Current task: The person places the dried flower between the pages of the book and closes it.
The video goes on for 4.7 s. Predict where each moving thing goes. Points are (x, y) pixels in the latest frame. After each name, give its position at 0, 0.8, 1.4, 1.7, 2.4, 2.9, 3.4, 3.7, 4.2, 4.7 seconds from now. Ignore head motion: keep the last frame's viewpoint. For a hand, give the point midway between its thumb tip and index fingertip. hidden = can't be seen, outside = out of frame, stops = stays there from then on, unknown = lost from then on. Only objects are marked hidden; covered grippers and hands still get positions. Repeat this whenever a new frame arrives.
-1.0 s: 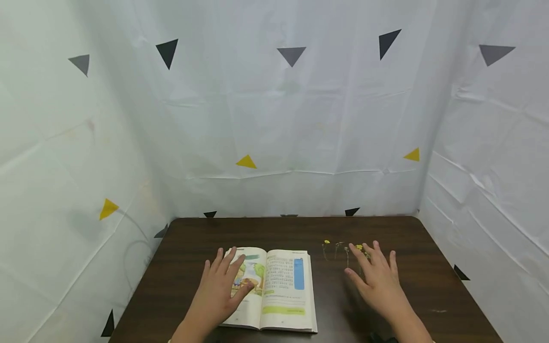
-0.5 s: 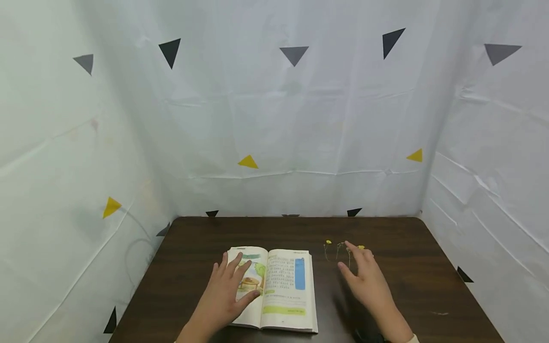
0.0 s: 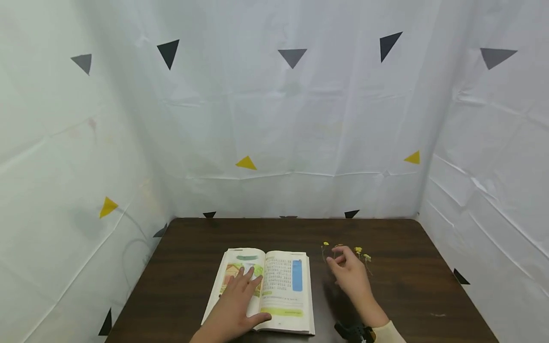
small yellow dried flower: (323, 250) (323, 250) (323, 250) (323, 250) (323, 250) (325, 251) (323, 255) (320, 255) (300, 256) (281, 265)
left hand: (269, 290) (282, 299) (283, 295) (282, 295) unknown
right hand: (328, 250) (325, 255) (325, 258) (324, 257) (324, 258) (326, 258) (327, 262) (327, 260) (308, 261) (290, 269)

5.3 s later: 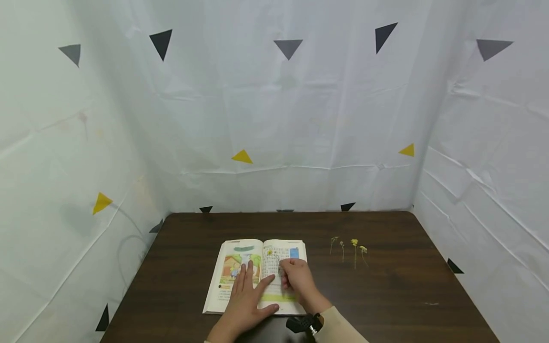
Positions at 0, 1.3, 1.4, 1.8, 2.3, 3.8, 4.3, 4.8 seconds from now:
right hand: (283, 263) (273, 268) (273, 269) (280, 277) (297, 290) (303, 279) (302, 284) (305, 275)

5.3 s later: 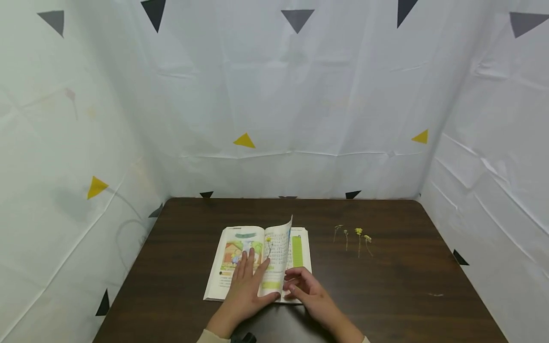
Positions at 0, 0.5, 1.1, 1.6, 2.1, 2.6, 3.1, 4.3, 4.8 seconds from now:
left hand: (276, 271) (272, 268) (262, 258) (269, 266) (245, 262) (239, 275) (238, 278) (284, 277) (284, 278)
right hand: (290, 274) (285, 277) (277, 281) (273, 284) (278, 281) (281, 282) (294, 280) (294, 280) (300, 276)

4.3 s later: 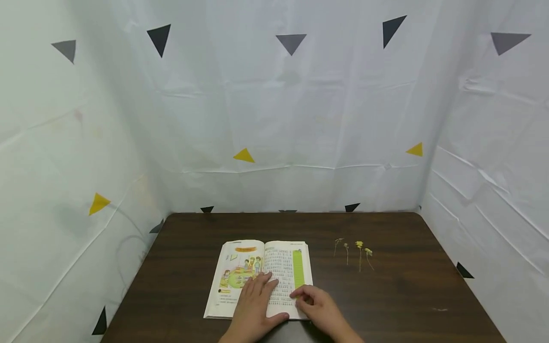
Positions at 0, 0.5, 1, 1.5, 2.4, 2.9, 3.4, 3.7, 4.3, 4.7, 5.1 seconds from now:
large yellow dried flower: (359, 253) (359, 253) (359, 253) (359, 253) (353, 250) (349, 250) (352, 249) (346, 250) (334, 253) (322, 258) (303, 262)
right hand: (295, 294) (301, 289) (343, 267) (357, 260) (357, 259) (355, 258) (357, 261) (352, 263) (337, 266) (325, 271) (309, 274)

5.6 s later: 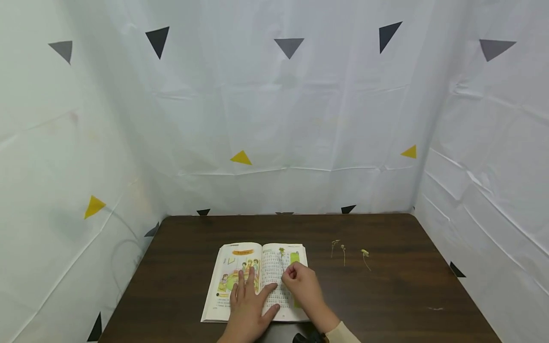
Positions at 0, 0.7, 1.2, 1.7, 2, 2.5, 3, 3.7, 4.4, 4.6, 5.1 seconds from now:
large yellow dried flower: (282, 259) (272, 257) (267, 261) stops
right hand: (288, 272) (276, 266) (274, 267) (270, 269) (268, 272) (274, 274) (288, 284) (305, 292) (304, 296) (304, 293) (304, 291)

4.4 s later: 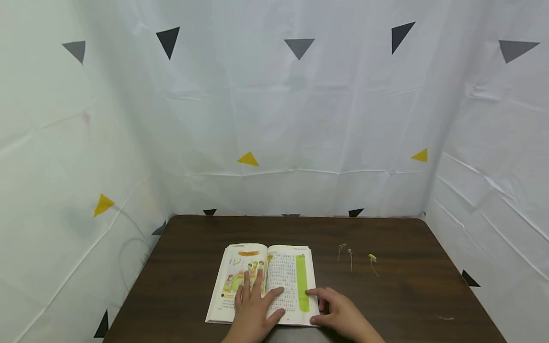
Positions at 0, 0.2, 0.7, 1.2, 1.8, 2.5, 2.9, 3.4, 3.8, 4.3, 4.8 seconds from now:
right hand: (309, 300) (309, 297) (309, 295) (305, 290) (296, 297) (287, 303) (287, 305) (285, 299) (285, 304) stops

